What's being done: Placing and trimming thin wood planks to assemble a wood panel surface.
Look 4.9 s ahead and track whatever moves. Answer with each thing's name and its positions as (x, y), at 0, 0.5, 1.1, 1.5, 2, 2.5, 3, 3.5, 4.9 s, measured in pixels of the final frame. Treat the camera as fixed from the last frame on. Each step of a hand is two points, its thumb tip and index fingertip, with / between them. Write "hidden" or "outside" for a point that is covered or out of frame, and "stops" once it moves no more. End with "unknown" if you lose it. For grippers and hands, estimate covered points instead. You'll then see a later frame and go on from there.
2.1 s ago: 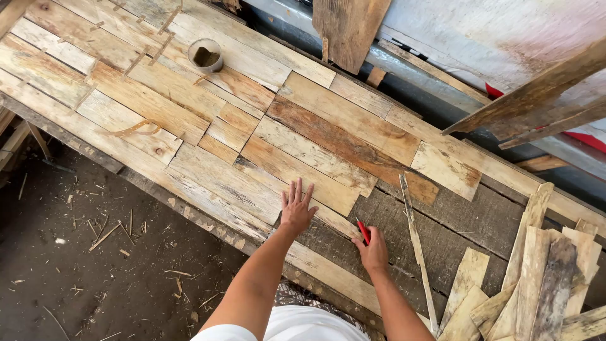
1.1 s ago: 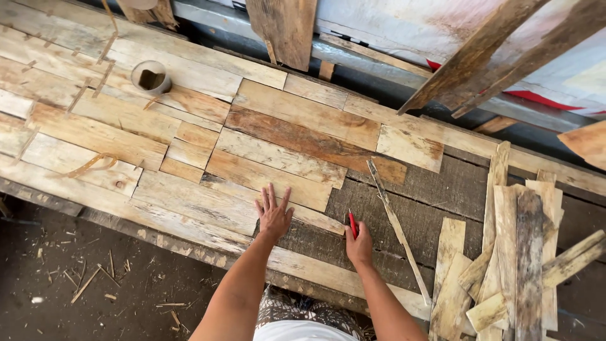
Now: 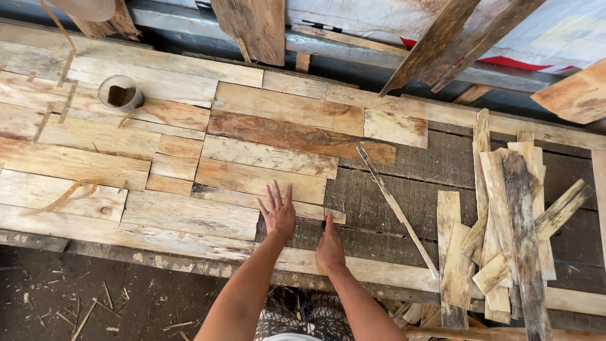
red utility knife: (326, 223) (323, 223) (323, 223) (324, 221) (323, 221) (322, 222) (320, 223) (321, 237) (323, 221)
left hand: (289, 206)/(289, 182) (313, 207)/(290, 181) stops
right hand: (323, 236)/(334, 211) (322, 235)/(333, 213) (323, 235)/(334, 212) (322, 234)/(333, 212) (319, 235)/(334, 214) (316, 236)/(333, 212) (316, 236)/(332, 212) (315, 253)/(332, 230) (319, 234)/(335, 213)

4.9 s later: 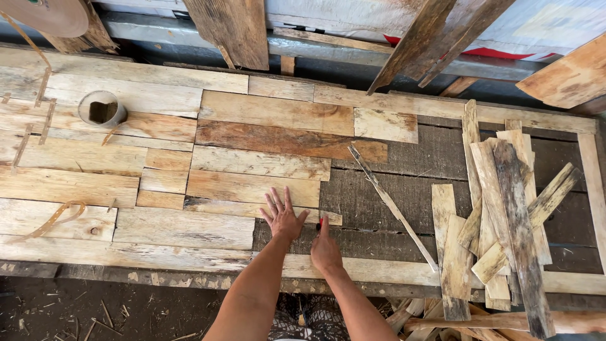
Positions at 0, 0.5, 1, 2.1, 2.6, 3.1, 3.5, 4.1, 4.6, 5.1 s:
red utility knife: (319, 224) (319, 226) (323, 241) (343, 209) (403, 200) (391, 196) (406, 180) (379, 139) (373, 114) (377, 121)
long thin wood splinter: (393, 207) (393, 207) (393, 207) (393, 207) (393, 207) (390, 205) (394, 176) (374, 126) (388, 100) hidden
small pale wood offcut: hidden hidden hidden (327, 217) (383, 201) (381, 203) (400, 165) hidden hidden hidden
left hand: (309, 212)/(285, 186) (309, 211)/(285, 187) (310, 213)/(286, 188) (315, 213)/(284, 186) (319, 217)/(287, 189) (319, 214)/(289, 186) (317, 207)/(291, 185) (331, 148)/(319, 139) (336, 130)/(329, 119) (333, 137)/(329, 125)
right hand: (316, 238)/(331, 216) (314, 238)/(330, 215) (321, 253)/(332, 235) (328, 212)/(338, 215) (388, 200)/(395, 203) (383, 206)/(392, 203) (399, 169)/(397, 172) (378, 127)/(376, 129) (375, 100)/(371, 103) (378, 109)/(372, 109)

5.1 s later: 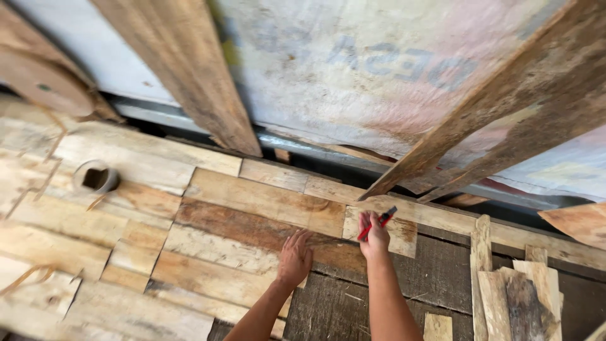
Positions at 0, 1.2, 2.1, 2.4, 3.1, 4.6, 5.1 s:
red utility knife: (373, 225) (273, 316) (305, 290) (295, 291) (230, 335) (224, 328) (223, 330)
narrow pale wood strip with a dark end: (214, 307) (208, 305) (220, 318) (238, 316) (198, 309) stops
left hand: (310, 247)/(309, 232) (202, 340)/(195, 320) (240, 325)/(242, 310) (229, 301)/(229, 301) (179, 322)/(174, 319) (169, 340)/(166, 310) (166, 337)/(167, 305)
right hand: (375, 213)/(369, 211) (266, 334)/(277, 314) (293, 304)/(294, 299) (278, 300)/(285, 298) outside/(234, 323) (231, 336)/(227, 313) (232, 340)/(226, 315)

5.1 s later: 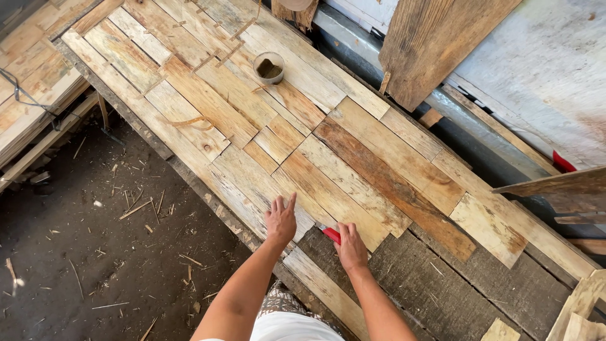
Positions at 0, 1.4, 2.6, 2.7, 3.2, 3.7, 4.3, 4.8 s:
red utility knife: (331, 234) (342, 237) (339, 242) (339, 241) (355, 236) (364, 219) (340, 243) (339, 243)
narrow pale wood strip with a dark end: (311, 206) (309, 206) (310, 207) (310, 207) (312, 211) (311, 187) (311, 203) (310, 206)
left hand: (285, 214)/(292, 192) (293, 212)/(292, 188) (295, 214)/(290, 197) (294, 214)/(290, 197) (317, 210)/(316, 213) (310, 192)/(311, 191) (298, 208)/(290, 205) (292, 217)/(289, 195)
right hand: (334, 245)/(339, 224) (340, 246)/(350, 233) (339, 249)/(348, 233) (339, 250)/(348, 235) (351, 241)/(357, 236) (357, 217)/(360, 223) (339, 250)/(347, 233) (338, 250)/(346, 233)

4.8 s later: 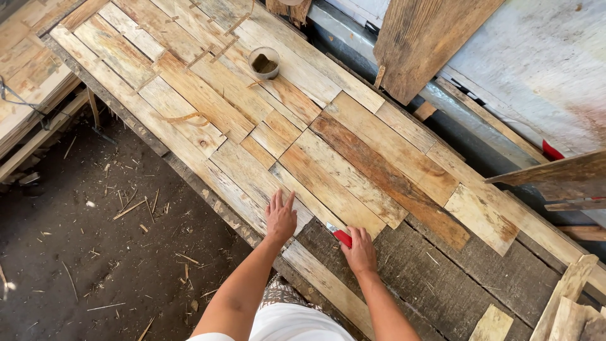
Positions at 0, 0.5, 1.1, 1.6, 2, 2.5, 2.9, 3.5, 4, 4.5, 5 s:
red utility knife: (341, 237) (342, 236) (370, 237) (372, 249) (373, 247) (341, 243) (321, 242) stops
narrow pale wood strip with a dark end: (312, 201) (312, 201) (317, 206) (319, 209) stops
right hand: (341, 244)/(348, 227) (341, 243)/(350, 227) (362, 237)/(371, 230) (365, 249)/(374, 248) (365, 247)/(374, 247) (340, 245)/(346, 235) (320, 247)/(324, 236) stops

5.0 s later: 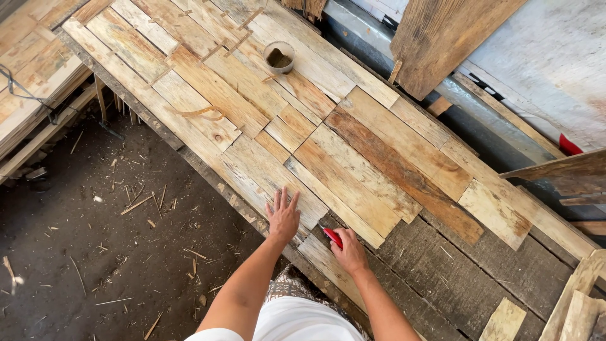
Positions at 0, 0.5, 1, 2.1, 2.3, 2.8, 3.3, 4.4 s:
red utility knife: (332, 237) (333, 237) (339, 237) (389, 284) (394, 289) (431, 318) outside outside
left hand: (298, 211)/(297, 191) (300, 212)/(298, 192) (299, 212)/(295, 191) (330, 223)/(333, 201) (334, 227)/(336, 203) (385, 285)/(388, 265) (434, 339)/(438, 314) outside
right hand: (332, 242)/(336, 230) (332, 243)/(336, 232) (337, 241)/(342, 232) (386, 282)/(397, 278) (391, 288)/(399, 285) (428, 315)/(431, 320) outside outside

